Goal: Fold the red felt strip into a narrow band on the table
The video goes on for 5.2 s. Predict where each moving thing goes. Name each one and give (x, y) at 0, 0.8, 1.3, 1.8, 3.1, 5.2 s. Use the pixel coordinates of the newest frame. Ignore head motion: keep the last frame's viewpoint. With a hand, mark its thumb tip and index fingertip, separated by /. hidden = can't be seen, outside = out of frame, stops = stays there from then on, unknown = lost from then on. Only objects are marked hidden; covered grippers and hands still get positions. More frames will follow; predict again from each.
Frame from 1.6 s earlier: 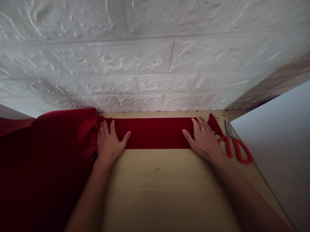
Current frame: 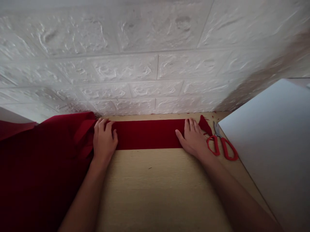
red felt strip: (147, 135) (148, 133) (150, 133) (151, 134) (150, 129) (151, 128)
left hand: (115, 128)/(114, 122) (138, 145)/(139, 144) (140, 145)/(141, 146) (111, 147)/(120, 140) unknown
right hand: (177, 130)/(186, 120) (177, 130)/(187, 120) (163, 145)/(161, 145) (167, 144)/(162, 144) (189, 127)/(189, 128) (195, 123)/(194, 124)

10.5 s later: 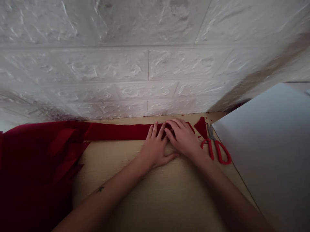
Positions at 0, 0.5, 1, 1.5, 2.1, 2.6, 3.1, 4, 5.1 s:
left hand: (180, 156)/(170, 130) (179, 153)/(165, 127) (179, 153)/(165, 127) (179, 153)/(164, 127) (178, 152)/(164, 127) (176, 145)/(163, 124) (140, 131)/(143, 130) (135, 176)/(144, 179) (189, 118)/(188, 123)
right hand: (168, 129)/(166, 123) (188, 121)/(190, 124) (184, 125)/(194, 136) (186, 121)/(193, 120) (187, 125)/(188, 123) (189, 121)/(188, 122) (190, 123)/(189, 123) (189, 124)/(189, 124) (198, 125)/(198, 124)

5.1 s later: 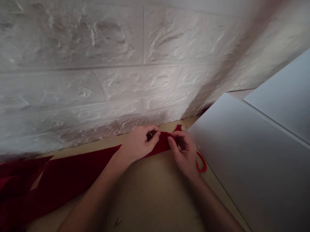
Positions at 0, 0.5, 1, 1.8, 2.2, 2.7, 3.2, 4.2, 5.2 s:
small metal pin: (151, 134) (150, 134) (149, 132) (153, 136) (155, 137) (155, 137) (154, 140) (156, 138) hidden
left hand: (158, 133)/(160, 137) (159, 134)/(160, 137) (159, 131)/(163, 133) (161, 135)/(163, 139) (162, 136)/(164, 140) (162, 138)/(165, 141) (163, 139)/(164, 142) (162, 139)/(164, 142) (160, 134)/(165, 135)

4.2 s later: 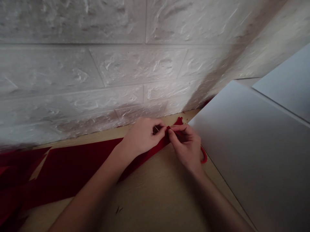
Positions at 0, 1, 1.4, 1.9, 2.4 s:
red felt strip: (116, 156) (117, 157) (115, 157) (113, 156) (111, 160)
left hand: (164, 129)/(165, 133) (162, 124)/(166, 126) (157, 119)/(161, 121) (156, 118)/(157, 121) (165, 134)/(176, 140)

